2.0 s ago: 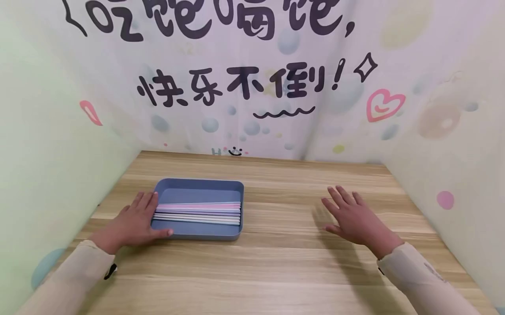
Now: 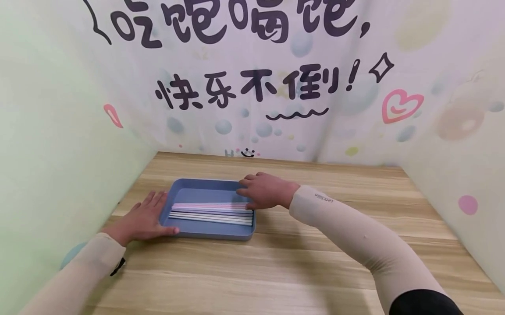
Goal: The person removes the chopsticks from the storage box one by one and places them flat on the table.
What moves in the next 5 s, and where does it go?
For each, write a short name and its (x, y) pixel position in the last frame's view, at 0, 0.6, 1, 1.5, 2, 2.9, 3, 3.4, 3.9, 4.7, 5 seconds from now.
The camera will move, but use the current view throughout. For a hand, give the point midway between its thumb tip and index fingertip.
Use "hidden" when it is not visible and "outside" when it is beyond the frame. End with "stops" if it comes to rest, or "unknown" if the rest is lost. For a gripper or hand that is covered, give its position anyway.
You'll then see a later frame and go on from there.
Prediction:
light blue chopstick: hidden hidden hidden hidden (213, 204) (213, 203) (213, 202) (213, 199) (211, 192) (242, 200) (260, 206)
right hand: (241, 201) (225, 194) (216, 193) (216, 194) (214, 199) (215, 201) (214, 202) (215, 201) (215, 193) (245, 201) (263, 208)

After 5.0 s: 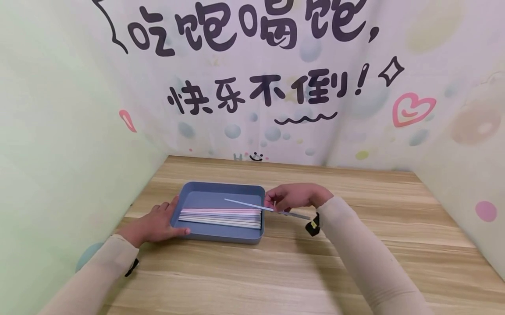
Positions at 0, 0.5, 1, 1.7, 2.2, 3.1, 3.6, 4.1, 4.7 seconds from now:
light blue chopstick: (268, 209) (300, 227) (313, 242) (313, 243) (313, 244) (312, 244) (277, 240) stops
right hand: (272, 210) (300, 227) (318, 242) (316, 244) (314, 244) (314, 243) (294, 220) (257, 209) (236, 202)

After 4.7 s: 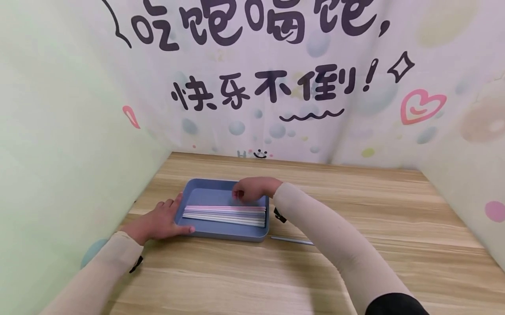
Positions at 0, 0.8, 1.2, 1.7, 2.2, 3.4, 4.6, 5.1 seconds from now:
pink chopstick: (225, 207) (225, 207) (223, 207) (223, 207) (223, 207) (223, 197) (264, 202) (296, 212)
right hand: (240, 200) (227, 207) (226, 206) (226, 206) (226, 206) (224, 197) (265, 203) (295, 214)

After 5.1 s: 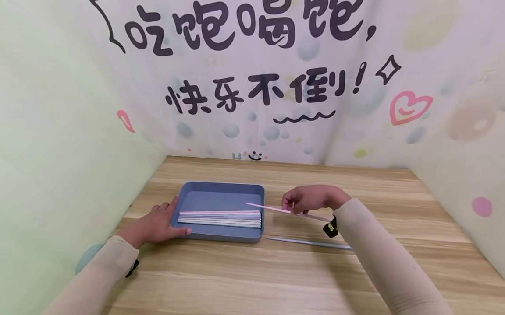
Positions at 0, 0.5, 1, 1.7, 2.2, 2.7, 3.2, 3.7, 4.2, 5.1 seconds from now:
pink chopstick: (290, 212) (310, 223) (312, 233) (310, 236) (311, 236) (310, 237) (343, 240) stops
right hand: (289, 213) (312, 224) (312, 232) (312, 234) (311, 234) (312, 234) (299, 218) (267, 206) (243, 203) (226, 209)

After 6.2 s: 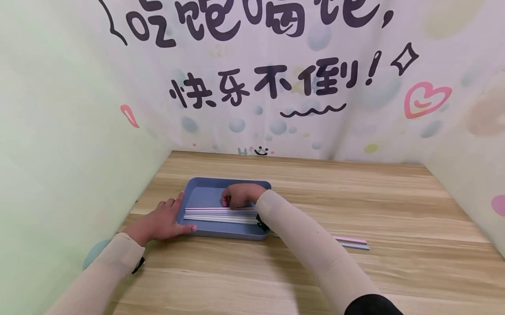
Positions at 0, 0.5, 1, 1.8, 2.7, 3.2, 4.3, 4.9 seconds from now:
pink chopstick: (225, 208) (226, 208) (226, 206) (228, 200) (284, 211) (313, 218) (320, 229) (319, 230)
right hand: (230, 208) (230, 206) (229, 205) (233, 200) (287, 211) (312, 217) (324, 227) (323, 228)

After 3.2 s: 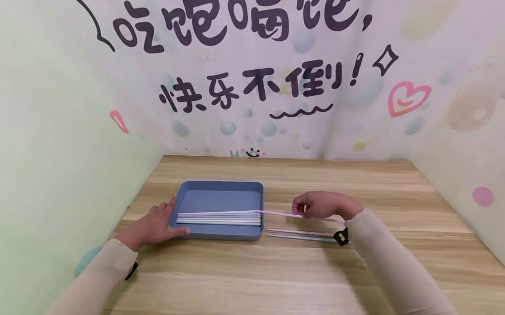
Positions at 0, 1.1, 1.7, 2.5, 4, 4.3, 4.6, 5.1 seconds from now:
pink chopstick: (303, 216) (310, 226) (310, 227) (345, 232) stops
right hand: (302, 215) (314, 224) (314, 226) (305, 215) (229, 207) (225, 208) (223, 212) (223, 213)

